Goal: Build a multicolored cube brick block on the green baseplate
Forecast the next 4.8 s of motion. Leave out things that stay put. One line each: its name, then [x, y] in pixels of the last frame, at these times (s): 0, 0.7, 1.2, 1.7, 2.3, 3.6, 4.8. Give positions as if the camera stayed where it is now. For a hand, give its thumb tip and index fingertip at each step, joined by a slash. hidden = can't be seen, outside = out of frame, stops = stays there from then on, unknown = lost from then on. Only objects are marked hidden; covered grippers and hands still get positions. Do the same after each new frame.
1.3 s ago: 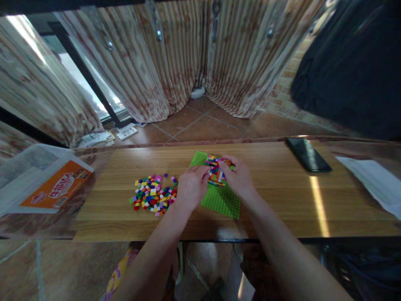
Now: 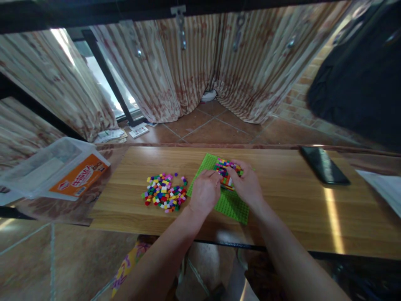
left hand: [219, 179]/[221, 183] [219, 180]/[223, 180] [219, 180]/[224, 179] [216, 178]/[219, 175] [215, 179]/[215, 174] [180, 179]/[185, 179] [226, 187]/[229, 189]

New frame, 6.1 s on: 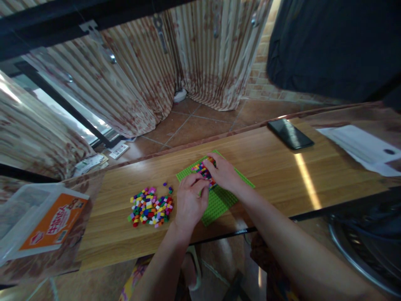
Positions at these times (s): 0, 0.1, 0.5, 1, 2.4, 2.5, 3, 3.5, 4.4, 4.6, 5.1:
small dark indigo brick: [170, 189] [170, 189] [170, 189] [175, 181] [187, 176] [190, 176] [199, 182] [203, 183] [205, 184] hidden hidden
left hand: [207, 185]/[211, 187] [207, 184]/[211, 187] [206, 184]/[211, 188] [181, 178]/[185, 175] [187, 179]/[191, 177] [190, 179]/[194, 177] [202, 185]/[207, 181] [204, 185]/[207, 185] [205, 185]/[207, 185] [205, 185]/[206, 186] [201, 183]/[205, 185]

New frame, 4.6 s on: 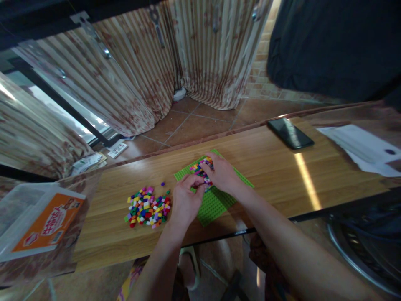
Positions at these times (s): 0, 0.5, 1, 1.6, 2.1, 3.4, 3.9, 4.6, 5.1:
small purple brick: [162, 184] [162, 184] [162, 184] [162, 184] [162, 184] [200, 186] [203, 186] stops
left hand: [203, 186]/[205, 186] [200, 183]/[203, 185] [202, 183]/[203, 185] [201, 183]/[203, 184] [160, 182]/[160, 179] [201, 190]/[204, 190] [205, 187]/[204, 189] stops

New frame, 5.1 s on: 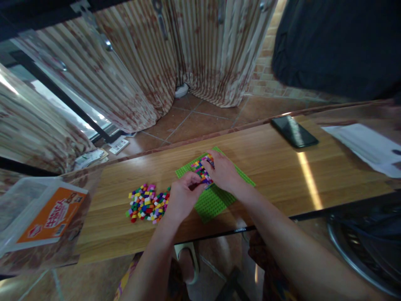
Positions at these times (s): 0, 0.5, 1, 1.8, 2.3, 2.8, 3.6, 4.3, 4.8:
small green brick: [169, 189] [169, 189] [169, 189] [169, 189] [169, 189] [182, 186] [205, 182] [207, 182] hidden
left hand: [206, 186]/[202, 185] [205, 183]/[202, 183] [205, 183]/[201, 182] [207, 189]/[199, 179] [208, 181]/[207, 173] [168, 190]/[170, 188] [207, 182]/[210, 182] [208, 181]/[209, 182] [208, 181]/[211, 187]
right hand: [204, 160]/[206, 152] [203, 160]/[206, 152] [203, 161]/[206, 152] [207, 157]/[206, 153] [215, 154]/[217, 156] [213, 156]/[213, 157] [209, 157]/[210, 157] stops

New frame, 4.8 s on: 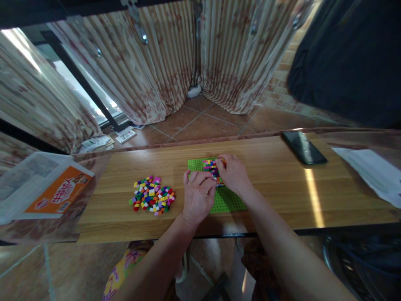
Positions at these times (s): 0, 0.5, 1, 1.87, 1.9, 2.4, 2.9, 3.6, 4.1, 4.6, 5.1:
small dark green brick: hidden hidden hidden hidden hidden hidden hidden hidden [179, 179] [194, 180] [202, 180]
left hand: [215, 182]/[217, 188] [194, 177]/[200, 171] [167, 189]/[173, 188] [176, 180]/[180, 180] [176, 181]/[180, 180] [177, 183]/[179, 182] [179, 177]/[184, 180] [176, 181]/[183, 181] [185, 182]/[185, 183] [199, 184]/[201, 181] [207, 182]/[206, 180]

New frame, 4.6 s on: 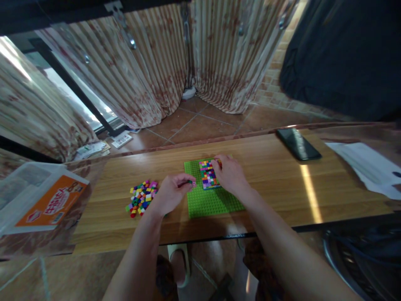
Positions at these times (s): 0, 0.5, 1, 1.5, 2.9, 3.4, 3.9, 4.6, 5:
small dark green brick: [190, 182] [199, 182] [201, 184] [205, 184] hidden [195, 183] [199, 179] [210, 180] hidden
left hand: [196, 186]/[198, 184] [203, 184]/[203, 182] [204, 188]/[206, 187] [206, 184]/[211, 185] [204, 187]/[207, 191] [198, 185]/[197, 179] [199, 182]/[203, 179] [208, 186]/[214, 178] [208, 185]/[214, 183]

